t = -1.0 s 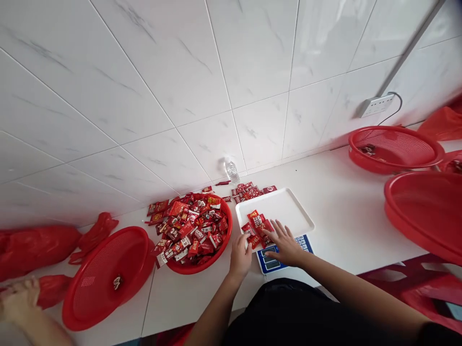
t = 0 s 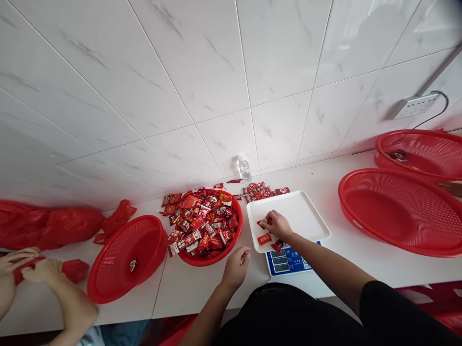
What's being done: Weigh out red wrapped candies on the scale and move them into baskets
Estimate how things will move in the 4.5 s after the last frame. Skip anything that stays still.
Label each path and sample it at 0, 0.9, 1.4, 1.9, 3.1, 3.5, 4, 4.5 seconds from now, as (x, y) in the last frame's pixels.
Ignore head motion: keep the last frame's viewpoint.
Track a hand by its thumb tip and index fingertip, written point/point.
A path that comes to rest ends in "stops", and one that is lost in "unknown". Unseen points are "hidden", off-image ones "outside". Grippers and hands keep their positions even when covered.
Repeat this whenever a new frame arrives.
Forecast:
handful of red wrapped candies: (266, 223) (371, 197) (367, 202) stops
small bunch of red wrapped candies: (264, 238) (277, 232) (269, 238) (271, 242) (385, 215) stops
handful of dark red wrapped candies: hidden hidden hidden hidden hidden (211, 225) (252, 242) (250, 240)
left hand: (248, 256)/(252, 251) (275, 241)/(282, 236) (247, 238)/(251, 233) (220, 235)/(221, 228) (227, 225)/(225, 214) (224, 221)/(223, 217) (273, 234)/(269, 224) (260, 233)/(261, 219)
right hand: (261, 222)/(267, 221) (368, 201)/(360, 199) (267, 244)/(262, 235) (271, 242)/(267, 236) (330, 213)/(338, 206) (305, 225)/(306, 216) (289, 233)/(289, 226) (272, 241)/(268, 228)

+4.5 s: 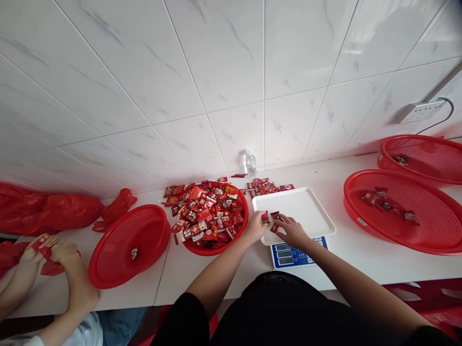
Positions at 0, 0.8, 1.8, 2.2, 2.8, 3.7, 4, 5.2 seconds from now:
large red and gold candy packet: hidden hidden hidden hidden hidden (270, 218) (294, 221) (285, 225)
left hand: (265, 225)/(267, 211) (233, 210)/(234, 209) (263, 223)/(265, 217) (228, 222)/(227, 213) (231, 221)/(230, 216) (264, 211)/(262, 212) (269, 219)/(266, 217) (248, 223)/(245, 213)
right hand: (278, 232)/(273, 220) (288, 238)/(284, 230) (274, 223)/(272, 212) (265, 218)/(264, 210) (295, 233)/(292, 226) (289, 233)/(285, 223) (296, 225)/(293, 221) (291, 240)/(288, 231)

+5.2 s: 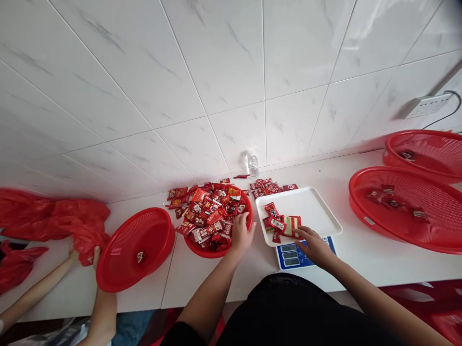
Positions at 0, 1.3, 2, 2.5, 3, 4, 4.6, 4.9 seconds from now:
handful of dark red wrapped candies: (275, 228) (265, 235) (247, 255) (255, 243) (245, 246) (138, 248) stops
red and white candy packet: (271, 210) (271, 210) (267, 218) (252, 232) hidden hidden hidden hidden
large red and gold candy packet: (291, 226) hidden (252, 246) (256, 244) (248, 241) hidden hidden hidden
left hand: (253, 224)/(250, 214) (264, 219)/(279, 222) (236, 231)/(255, 232) (246, 225)/(261, 226) (237, 227)/(254, 222) unknown
right hand: (297, 241)/(293, 231) (261, 243)/(258, 236) (268, 224)/(265, 217) (262, 246)/(253, 236) (254, 254)/(247, 232) (275, 252)/(272, 233) (282, 256)/(277, 237) (289, 253)/(282, 235)

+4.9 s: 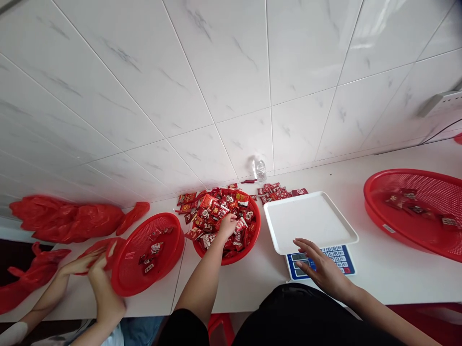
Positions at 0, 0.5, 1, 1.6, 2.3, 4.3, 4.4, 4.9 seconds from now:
handful of red and white wrapped candies: hidden hidden (247, 226) (258, 218) (289, 227) (293, 231) stops
small handful of red wrapped candies: hidden hidden hidden hidden hidden (241, 217) (244, 214) (310, 233)
left hand: (239, 223)/(239, 219) (246, 233)/(247, 223) (252, 235)/(248, 222) (259, 221)/(255, 208) (276, 226)/(280, 216) (241, 223)/(241, 222) (243, 215)/(241, 215) unknown
right hand: (300, 261)/(293, 242) (301, 263)/(294, 244) (299, 265)/(290, 248) (300, 257)/(292, 244) (297, 245)/(288, 231) (307, 247)/(298, 239) (307, 245)/(299, 238) (301, 227)/(296, 221)

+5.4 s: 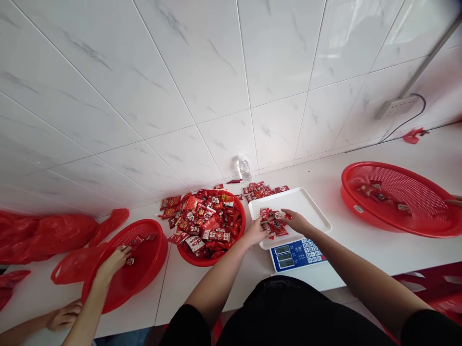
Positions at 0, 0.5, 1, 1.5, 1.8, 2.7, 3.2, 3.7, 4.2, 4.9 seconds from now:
handful of red and white wrapped candies: (274, 227) (274, 227) (274, 227) (274, 227) (274, 227) (270, 219) (335, 192) (397, 207) stops
small handful of red wrapped candies: (278, 216) (265, 212) (265, 212) (265, 212) (265, 212) (265, 212) (265, 212) (265, 212) (256, 216) (313, 209)
right hand: (280, 217)/(280, 209) (284, 225)/(279, 218) (295, 230)/(291, 223) (296, 233)/(291, 227) (289, 235)/(284, 228) (268, 221)/(265, 218) (336, 182)/(334, 188) unknown

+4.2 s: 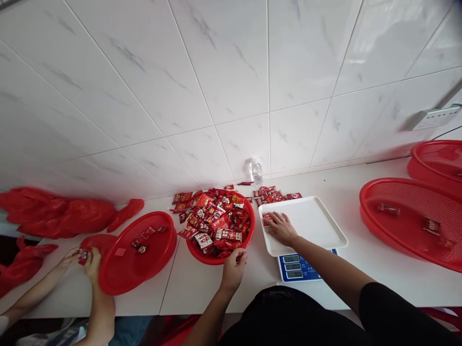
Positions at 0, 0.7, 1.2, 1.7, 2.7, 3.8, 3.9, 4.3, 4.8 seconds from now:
small handful of red wrapped candies: (269, 220) (331, 219) (368, 215) (400, 212) stops
red and yellow candy packet: hidden hidden hidden hidden hidden hidden hidden (241, 215) (279, 217)
left hand: (246, 256)/(247, 253) (239, 244)/(241, 243) (239, 229)/(239, 223) (246, 229)/(238, 217) (245, 233)/(244, 229) (251, 216)/(249, 203) (246, 219)/(244, 203) (244, 219)/(247, 211) (251, 216)/(247, 209)
right hand: (267, 230)/(263, 220) (327, 208)/(325, 214) unknown

